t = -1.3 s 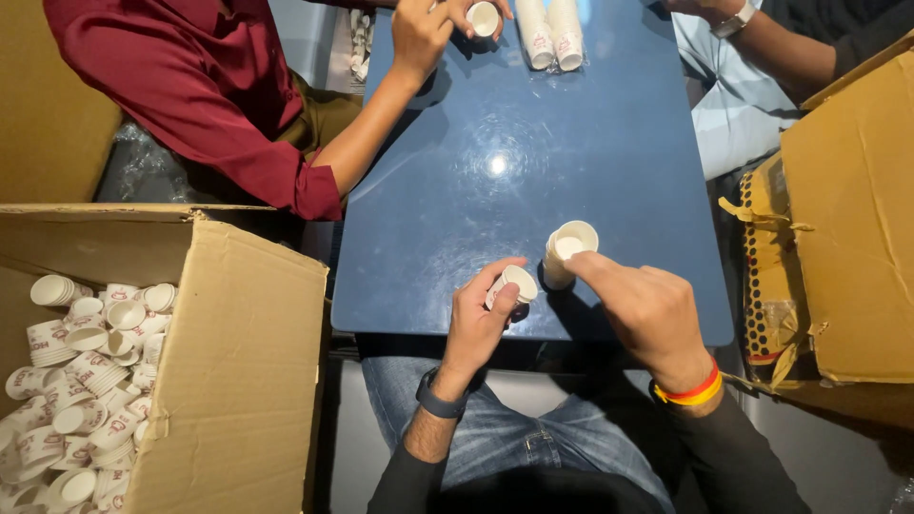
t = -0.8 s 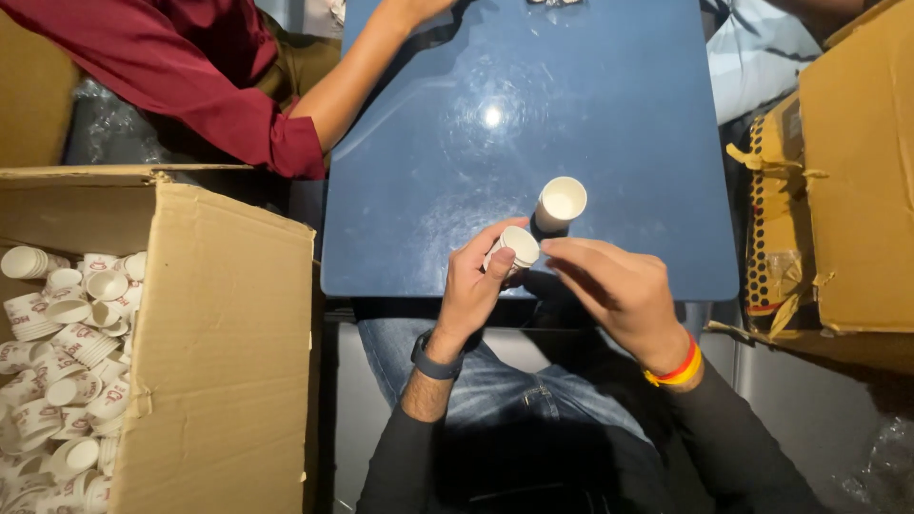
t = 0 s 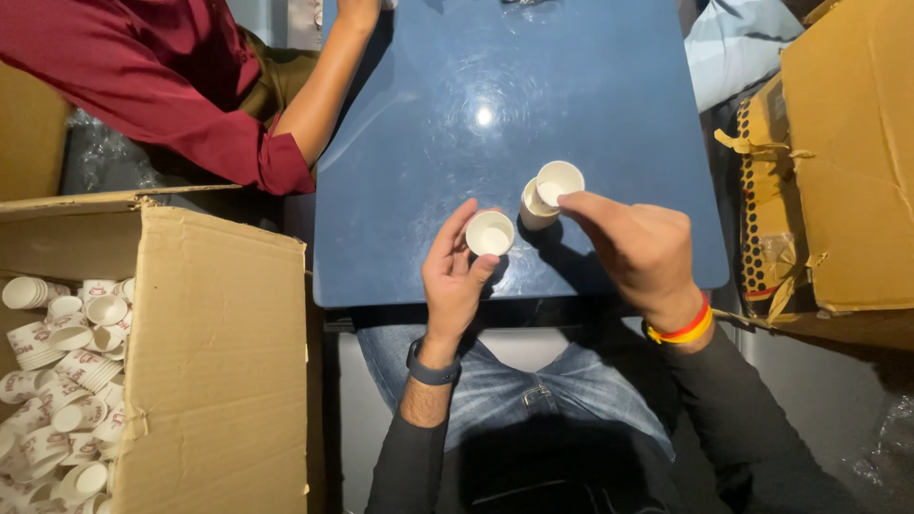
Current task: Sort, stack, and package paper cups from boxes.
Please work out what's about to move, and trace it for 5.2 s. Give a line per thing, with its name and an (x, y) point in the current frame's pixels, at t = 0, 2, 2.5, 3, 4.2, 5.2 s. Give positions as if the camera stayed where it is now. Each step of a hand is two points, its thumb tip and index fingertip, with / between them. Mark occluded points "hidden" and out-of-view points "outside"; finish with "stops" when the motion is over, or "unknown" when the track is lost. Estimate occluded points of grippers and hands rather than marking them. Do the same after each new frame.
small bunch of nested paper cups: hidden hidden hidden hidden (482, 247) (498, 266)
left hand: (497, 257)/(473, 205) (567, 207)/(543, 162) (550, 216)/(509, 165) (527, 307)/(528, 294) (505, 256)/(488, 218) (503, 260)/(517, 245)

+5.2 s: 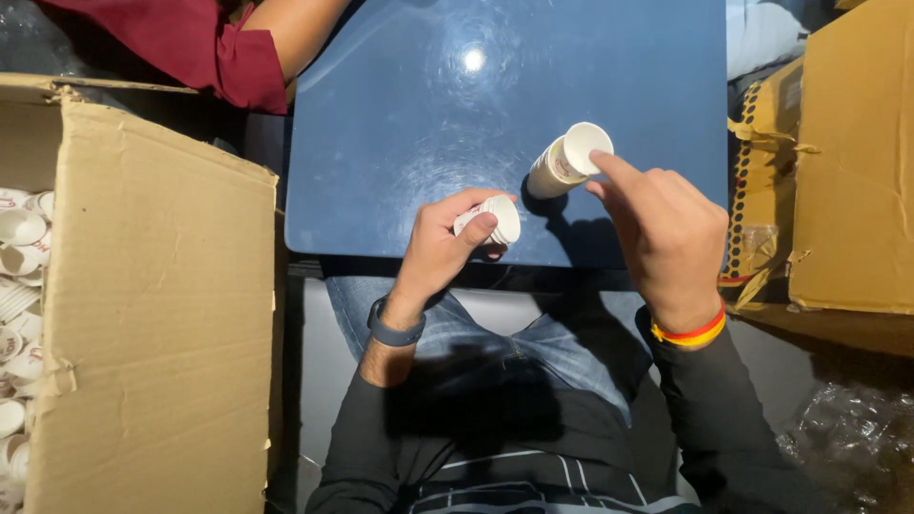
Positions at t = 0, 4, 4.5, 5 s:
tall stack of white paper cups: (557, 167) (557, 167) (557, 167) (567, 183)
short stack of white paper cups: hidden hidden (567, 304) (483, 200)
left hand: (497, 216)/(511, 203) (597, 240)/(527, 147) (561, 327)/(571, 276) (499, 224)/(466, 171)

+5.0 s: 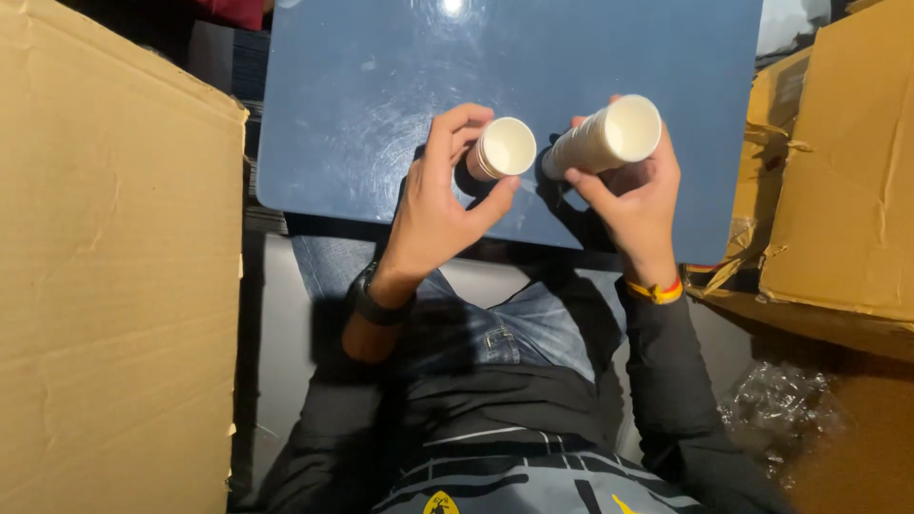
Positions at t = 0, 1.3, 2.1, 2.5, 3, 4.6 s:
tall stack of white paper cups: (600, 141) (590, 116) (588, 121) (592, 125) (595, 126) (609, 144)
short stack of white paper cups: (500, 150) (468, 154) stops
left hand: (515, 182)/(485, 110) (496, 177)/(485, 114) stops
right hand: (572, 173)/(633, 95) (604, 169)/(595, 85) (607, 161)/(589, 87) (615, 156)/(591, 90) (622, 153)/(591, 91) (650, 148)/(598, 116)

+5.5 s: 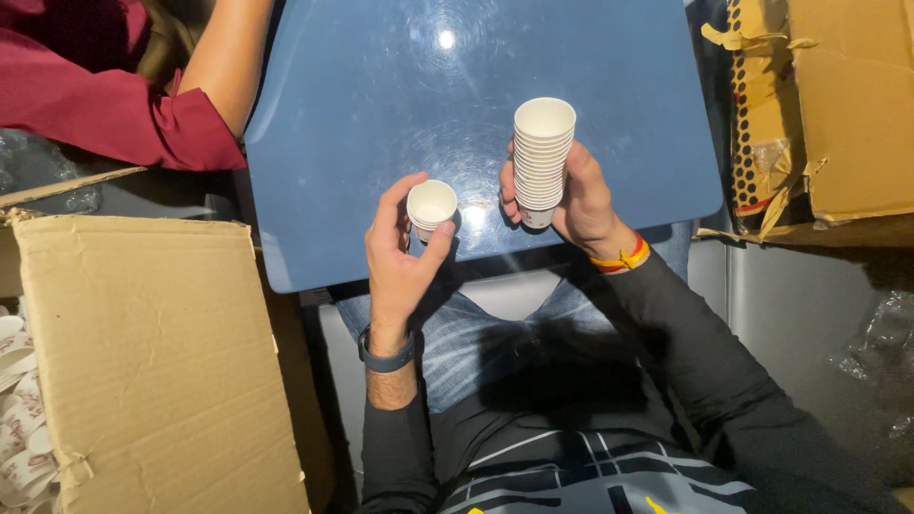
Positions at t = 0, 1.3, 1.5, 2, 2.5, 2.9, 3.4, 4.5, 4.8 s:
tall stack of white paper cups: (541, 160) (492, 146) stops
short stack of white paper cups: (431, 208) (413, 192) stops
left hand: (449, 223)/(422, 177) (486, 282)/(454, 277) (669, 408)/(737, 367) (608, 353)/(645, 320) (557, 354)/(555, 332) (577, 363)/(582, 339) (580, 361)/(583, 335) (572, 359)/(579, 329) (617, 373)/(612, 297)
right hand: (579, 141)/(512, 149) (628, 227)/(677, 210) (715, 200)/(726, 210) (679, 206)/(682, 199) (904, 308)/(906, 323) outside (753, 265)/(745, 257) (785, 308)/(792, 298) (710, 315)/(714, 278)

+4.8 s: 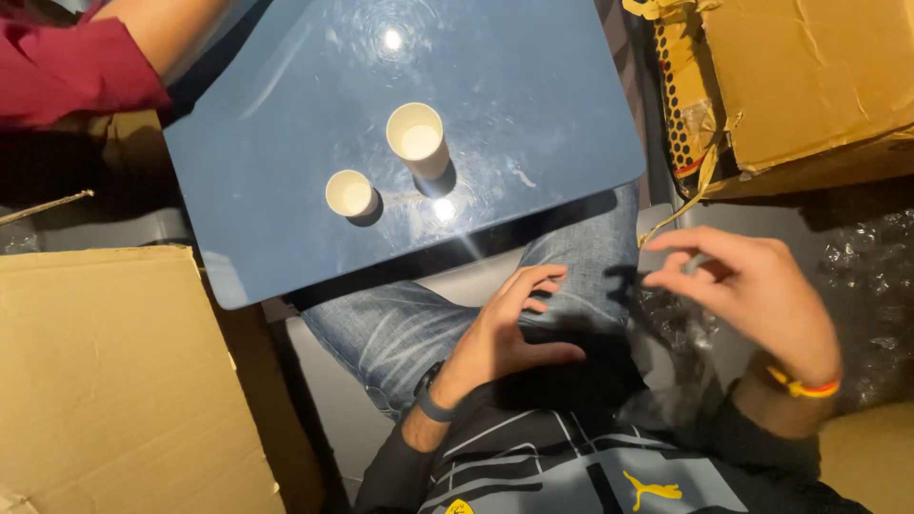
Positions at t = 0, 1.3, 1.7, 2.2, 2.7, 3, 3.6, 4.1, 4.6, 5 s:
tall stack of white paper cups: (420, 141) (420, 141) (420, 141) (420, 141) (524, 208) (474, 277) (456, 289) (466, 286) (471, 284) (490, 310)
clear printed plastic sleeve: (678, 336) (457, 311) (443, 300) (426, 287) (431, 290) (431, 307) (449, 295) (448, 286) (460, 291) (476, 314)
left hand: (578, 351)/(567, 277) (480, 329)/(486, 277) (464, 331)/(472, 275) (453, 296)/(425, 258) (453, 286)/(410, 257) (472, 302)/(422, 258) (478, 313)/(437, 257) (493, 320)/(427, 245) (475, 311)/(456, 269) (464, 305)/(461, 291)
right hand: (664, 284)/(665, 249) (479, 343)/(474, 329) (475, 352)/(459, 345) (433, 212)/(457, 117) (475, 257)/(518, 161) (442, 320)/(434, 244) (446, 357)/(435, 289) (482, 316)/(459, 301) (479, 315)/(466, 294) (507, 306)/(505, 258)

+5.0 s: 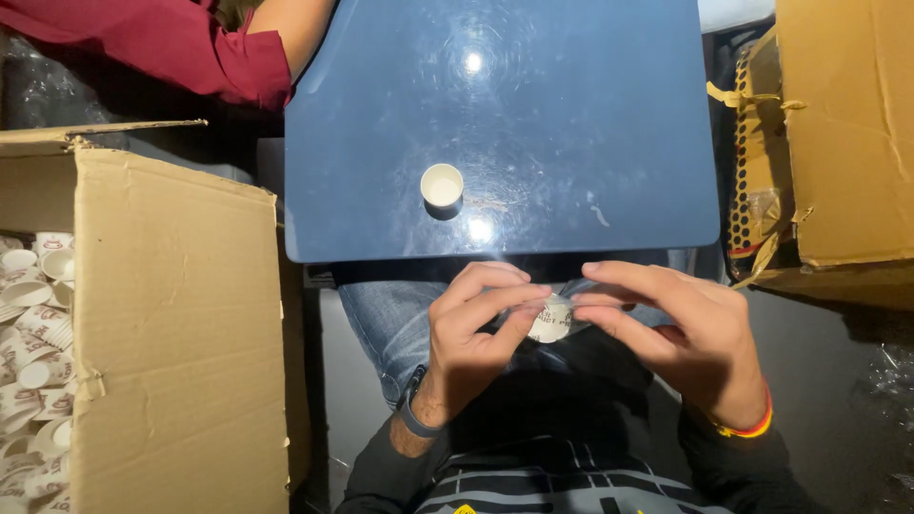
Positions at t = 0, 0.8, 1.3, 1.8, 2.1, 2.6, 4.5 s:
tall stack of white paper cups: (550, 318) (565, 391) (612, 301) (597, 201) (573, 189) (568, 198) hidden
short stack of white paper cups: (441, 187) (441, 187) (441, 187) (441, 187) (441, 187) (441, 187) (490, 173)
clear printed plastic sleeve: (553, 313) (583, 383) (621, 303) (614, 195) (580, 190) (571, 199) hidden
left hand: (539, 304)/(542, 289) (591, 291)/(595, 272) (564, 217)/(575, 203) (614, 216)/(601, 155) (574, 213)/(568, 165) (573, 224)/(562, 180) (520, 195)/(482, 143)
right hand: (585, 311)/(596, 265) (656, 291)/(660, 269) (648, 209)/(664, 197) (643, 162)/(660, 153) (589, 200)/(602, 164) (564, 212)/(569, 182) outside

